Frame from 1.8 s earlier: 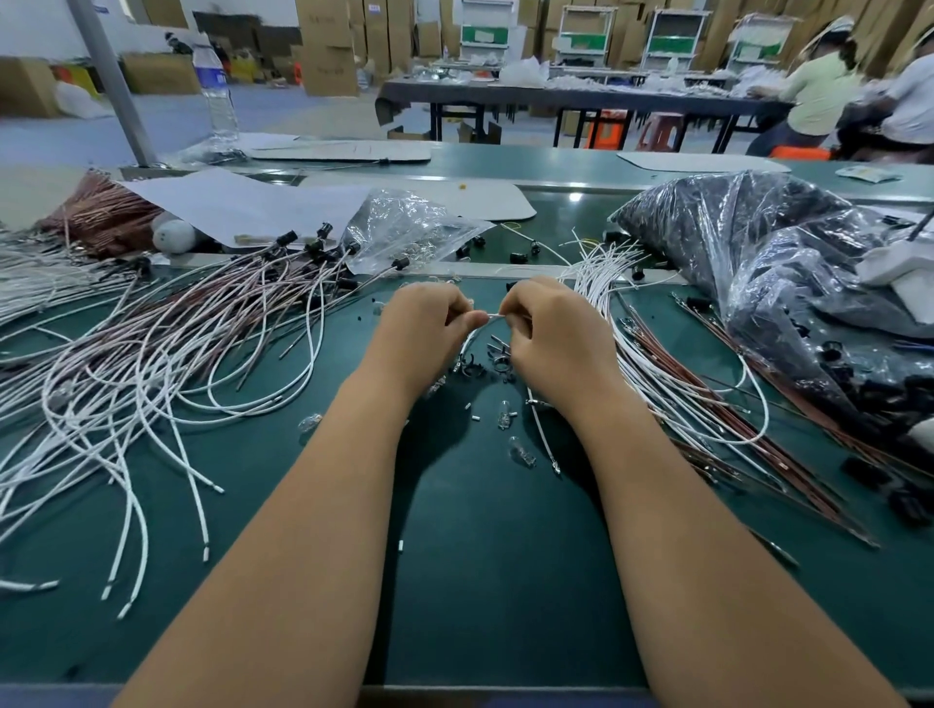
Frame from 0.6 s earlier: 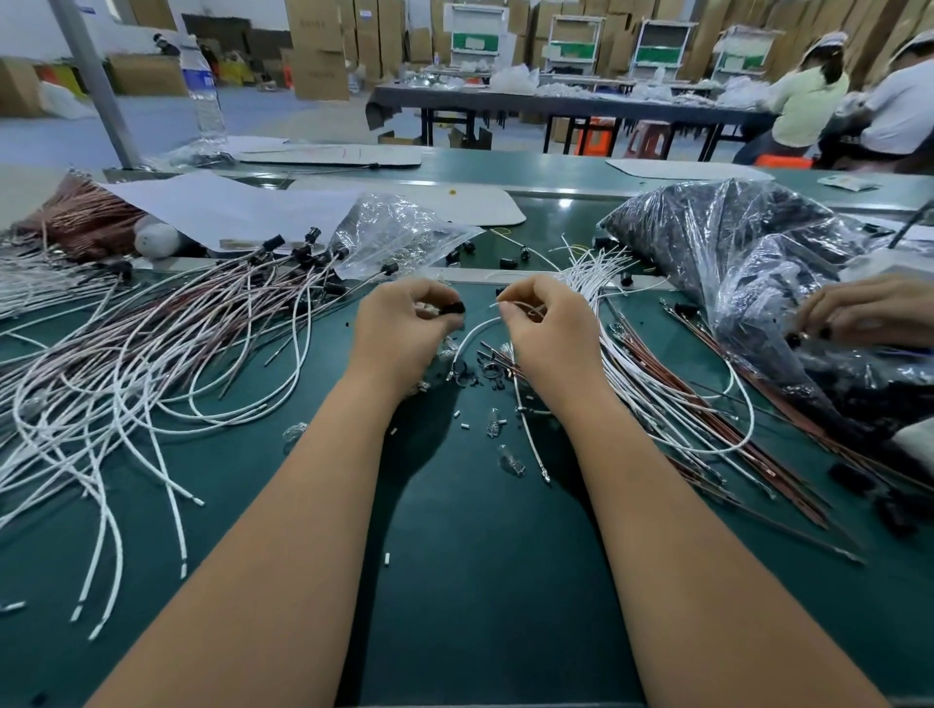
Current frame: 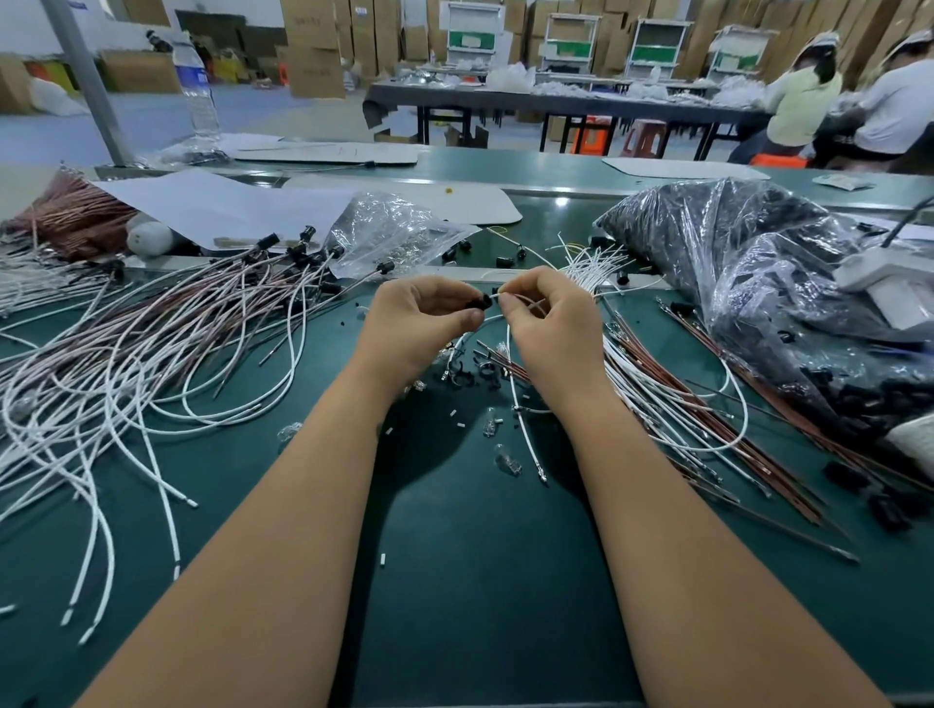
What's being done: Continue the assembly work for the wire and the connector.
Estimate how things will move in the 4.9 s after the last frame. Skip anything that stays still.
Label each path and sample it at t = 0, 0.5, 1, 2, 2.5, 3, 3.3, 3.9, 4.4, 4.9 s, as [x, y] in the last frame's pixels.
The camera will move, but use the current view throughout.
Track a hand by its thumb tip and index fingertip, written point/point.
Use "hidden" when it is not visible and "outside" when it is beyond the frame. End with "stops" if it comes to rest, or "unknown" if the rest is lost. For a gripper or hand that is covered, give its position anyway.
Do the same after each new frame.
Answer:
black socket connector: [480, 302] [483, 299] [479, 298] [481, 303] [480, 298] [431, 279] [423, 274] [446, 280] [421, 232] [420, 258]
white wire: [525, 299] [505, 297] [591, 306] [581, 306] [587, 305] [505, 295] hidden hidden hidden hidden
white wire with metal terminal: [514, 394] [514, 394] [514, 394] [514, 394] [514, 394] [514, 394] [514, 394] [506, 364] [545, 360] [552, 278]
left hand: [479, 324]/[476, 298] [478, 310]/[476, 290] [474, 310]/[473, 289] [473, 315]/[477, 293] [473, 310]/[472, 291] [426, 286]/[428, 275] [420, 270]/[416, 258] [441, 282]/[443, 276] [418, 238]/[425, 232] [413, 254]/[425, 260]
right hand: [503, 294]/[500, 296] [509, 298]/[498, 290] [511, 306]/[495, 306] [498, 297]/[493, 328] [501, 307]/[494, 306] [521, 301]/[512, 304] [575, 279]/[555, 294] [515, 288]/[514, 302] [514, 260]/[499, 233] [568, 258]/[554, 240]

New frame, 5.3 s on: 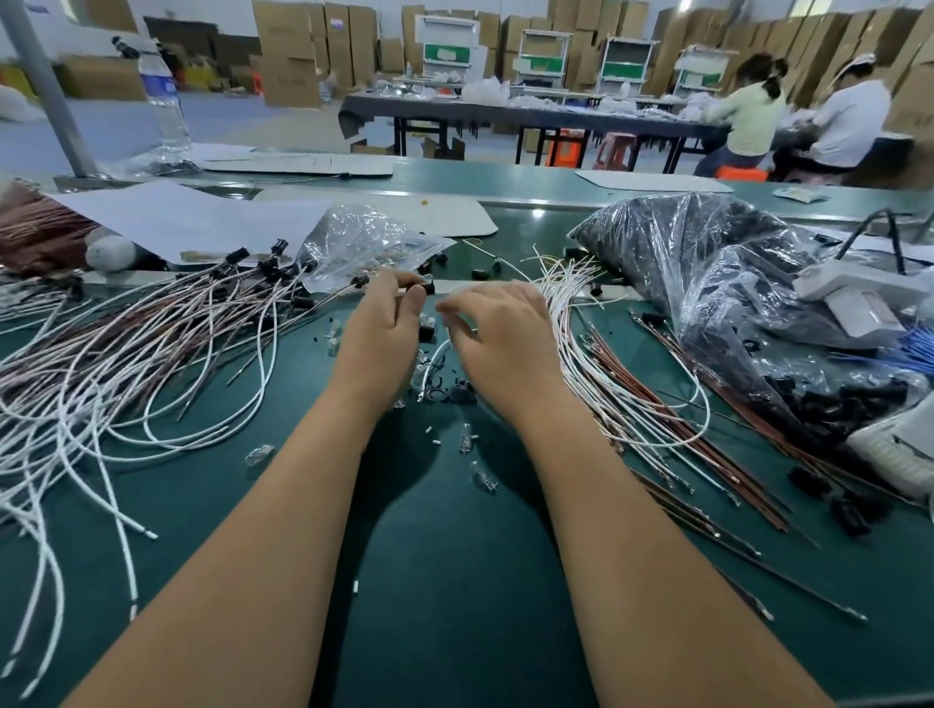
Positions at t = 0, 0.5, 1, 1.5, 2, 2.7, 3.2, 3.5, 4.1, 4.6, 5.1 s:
black socket connector: [428, 289] [427, 298] [445, 306] [455, 311] [502, 293] [463, 290] [471, 308] [452, 308] [455, 299] [449, 301] [460, 306]
white wire with metal terminal: [547, 309] [538, 438] [533, 447] [534, 450] [480, 355] [455, 343] [435, 303] [327, 345] [315, 337] stops
left hand: [417, 285]/[426, 285] [423, 307]/[432, 287] [441, 318]/[449, 293] [446, 320]/[442, 292] [358, 295]/[376, 258] [401, 320]/[448, 269] [381, 313]/[407, 289] [427, 309]/[437, 307] [440, 307]/[446, 302] [433, 307]/[437, 306] [444, 313]/[450, 313]
right hand: [448, 309]/[437, 297] [475, 296]/[461, 298] [467, 304]/[456, 306] [464, 316]/[450, 298] [512, 294]/[506, 287] [471, 297]/[462, 280] [477, 312]/[468, 305] [464, 314]/[460, 295] [476, 292]/[468, 298] [487, 298]/[468, 293] [481, 291]/[476, 293]

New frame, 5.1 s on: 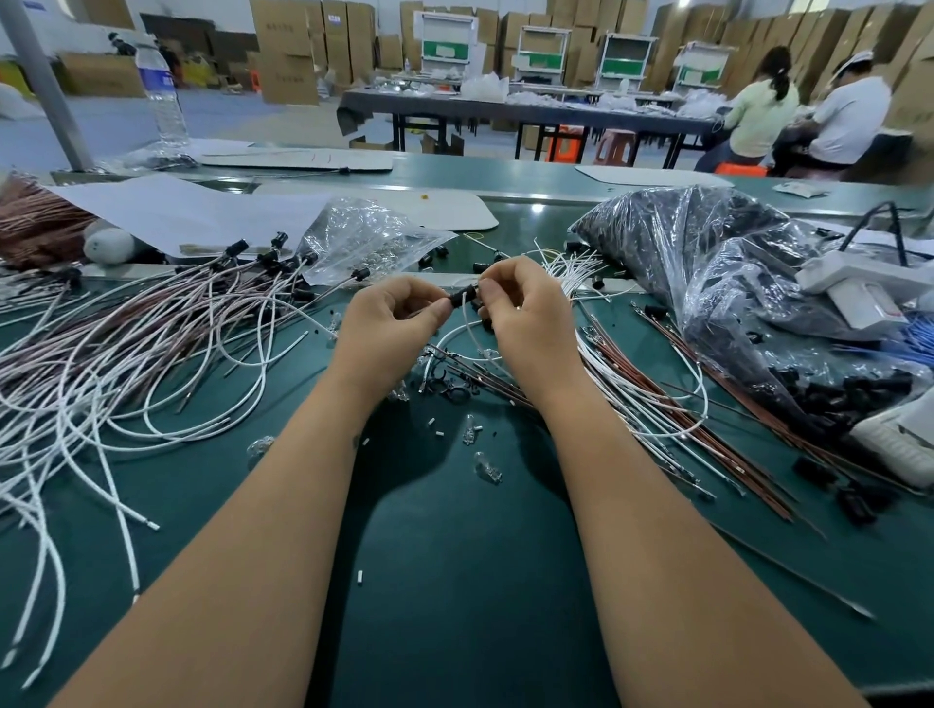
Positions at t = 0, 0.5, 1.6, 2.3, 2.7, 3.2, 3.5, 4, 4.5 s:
black socket connector: [463, 296] [461, 295] [461, 307] [421, 269] [436, 283] [455, 291] [455, 301] [455, 290] [446, 295]
white wire with metal terminal: [318, 326] [315, 329] [321, 349] [304, 350] [315, 355] [320, 351] [318, 354] [317, 351] [307, 336]
brown wire: hidden hidden hidden [650, 240] [527, 274] [559, 277] [602, 267] [561, 275] [532, 282]
left hand: [446, 304]/[452, 304] [446, 306]/[449, 302] [449, 305]/[453, 313] [404, 271]/[409, 275] [421, 285]/[423, 289] [435, 296]/[440, 298] [437, 300]/[446, 307] [437, 291]/[442, 296] [414, 299]/[412, 310]
right hand: [484, 281]/[478, 283] [479, 287]/[474, 288] [615, 349]/[626, 348] [625, 251]/[618, 242] [539, 279]/[534, 266] [489, 287]/[483, 288] [528, 275]/[523, 275] [475, 286]/[471, 289] [448, 303]/[449, 295]

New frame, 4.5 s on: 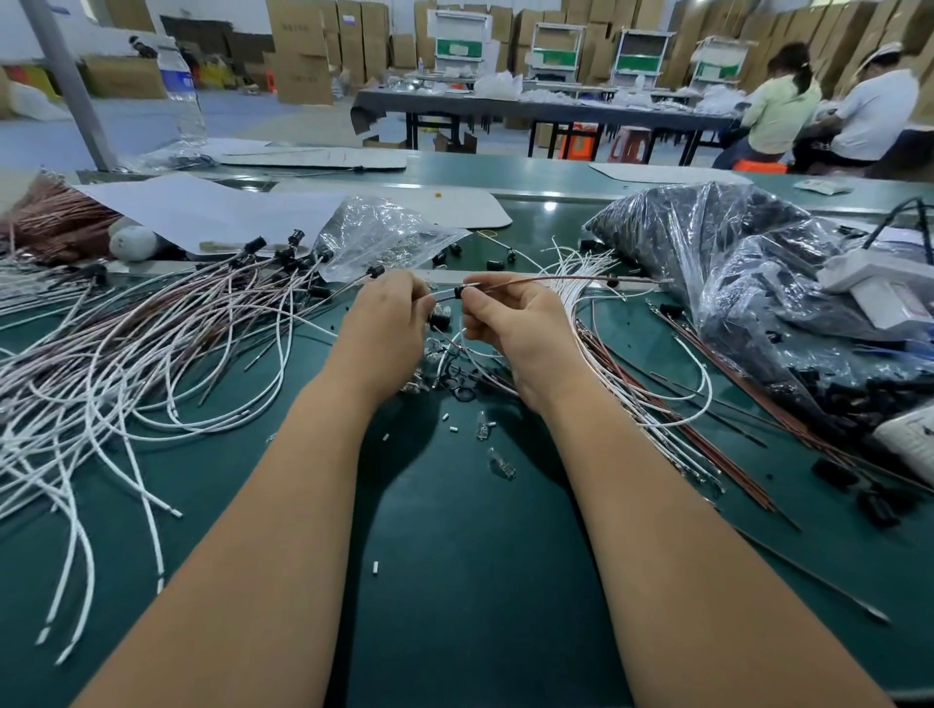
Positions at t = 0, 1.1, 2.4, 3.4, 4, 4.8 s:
black socket connector: [461, 292] [482, 286] [476, 289] [462, 288] [462, 307] [474, 312]
white wire with metal terminal: [324, 331] [326, 325] [334, 341] [326, 355] stops
brown wire: [547, 279] [460, 290] [334, 367] [315, 382] stops
left hand: [429, 295]/[427, 306] [446, 303]/[448, 295] [464, 302]/[466, 304] [453, 303]/[457, 307] [453, 313]/[459, 324] [458, 317]/[462, 328]
right hand: [463, 299]/[464, 291] [468, 298]/[468, 286] [496, 290]/[492, 285] [496, 288]/[488, 305] [511, 286]/[493, 290] [489, 297]/[483, 300]

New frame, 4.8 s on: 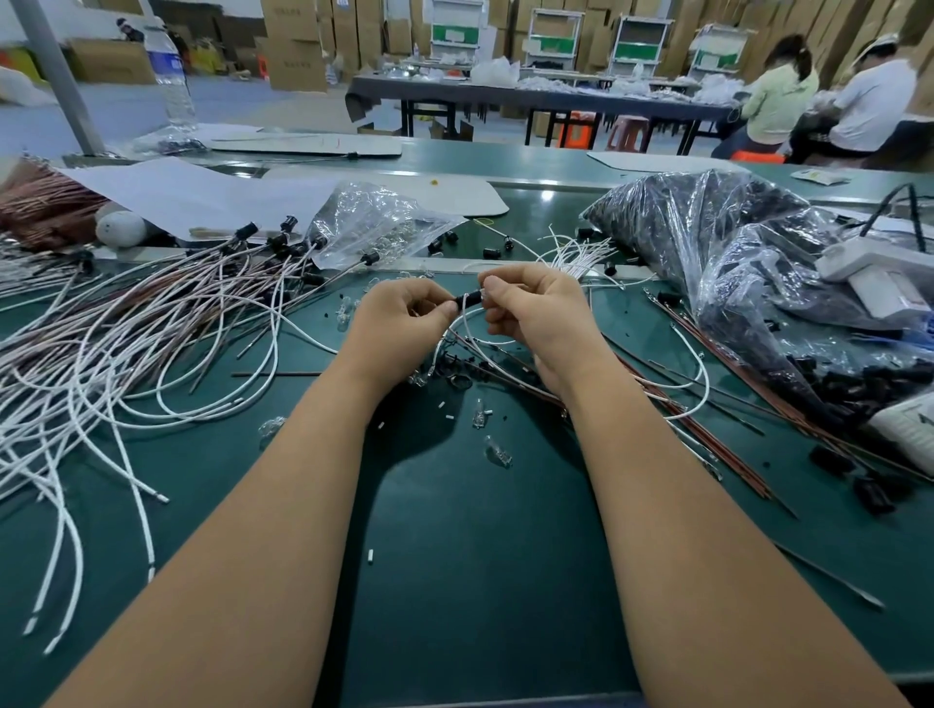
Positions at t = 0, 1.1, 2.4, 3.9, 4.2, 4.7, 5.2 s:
black socket connector: [470, 299] [463, 304] [464, 261] hidden hidden hidden hidden
white wire with metal terminal: [323, 346] [321, 342] [350, 262] hidden hidden hidden hidden
brown wire: [314, 374] [313, 376] [316, 280] hidden hidden hidden hidden
white wire: hidden hidden hidden [565, 260] [507, 200] [507, 244] [501, 278]
left hand: [454, 304]/[458, 316] [451, 306]/[453, 317] [265, 236]/[274, 258] [429, 284]/[455, 258] [453, 262]/[472, 252] [385, 272]/[401, 276] [430, 262]/[443, 269]
right hand: [485, 284]/[479, 287] [478, 295]/[483, 304] [505, 260]/[506, 258] [605, 287]/[595, 255] [480, 264]/[465, 261] [639, 282]/[634, 241] [529, 256]/[519, 251]

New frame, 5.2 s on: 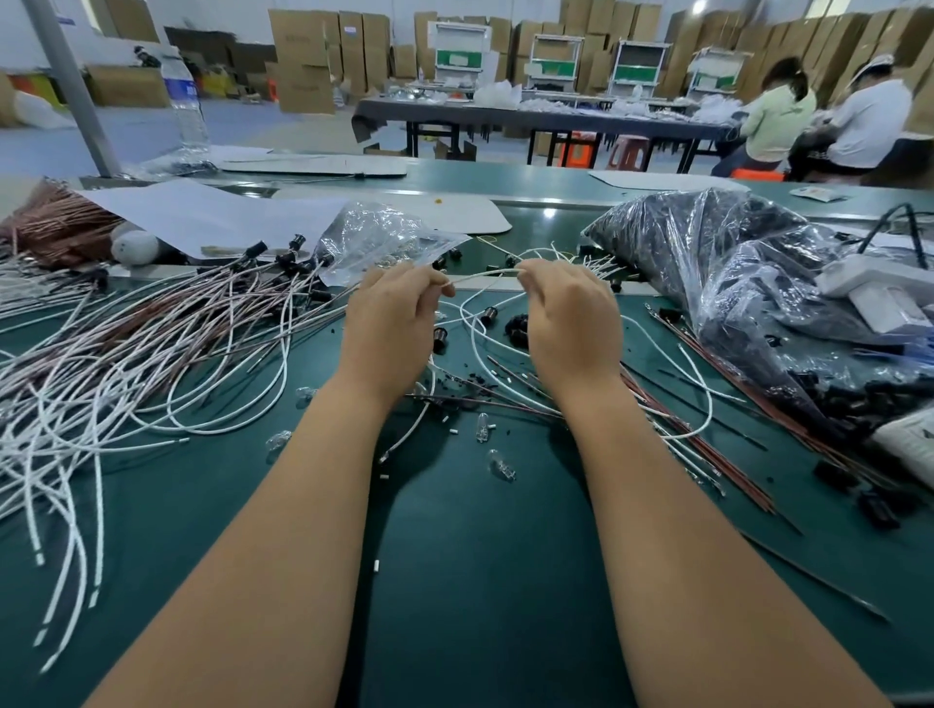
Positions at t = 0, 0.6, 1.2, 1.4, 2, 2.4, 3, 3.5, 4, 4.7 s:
white wire: [504, 295] [625, 353] [627, 346] [629, 340] [625, 354] [624, 351] [622, 346] [624, 348] [631, 323] [626, 357]
black socket connector: hidden hidden hidden hidden [433, 294] [446, 296] [451, 301] [459, 305] [464, 299] [467, 300]
left hand: [435, 280]/[447, 287] [459, 317]/[454, 320] [456, 309]/[449, 322] [449, 308]/[450, 306] [439, 304]/[433, 293] [441, 306]/[442, 281] [444, 309]/[447, 288] [448, 303]/[455, 290] [457, 303]/[452, 289] [461, 309]/[457, 286]
right hand: [531, 274]/[521, 269] [476, 296]/[482, 272] [494, 306]/[490, 310] [499, 314]/[494, 318] [491, 299]/[482, 301] [486, 309]/[471, 311] [485, 310]/[473, 312] [487, 302]/[479, 309] [488, 300]/[482, 300] [480, 298]/[474, 310]

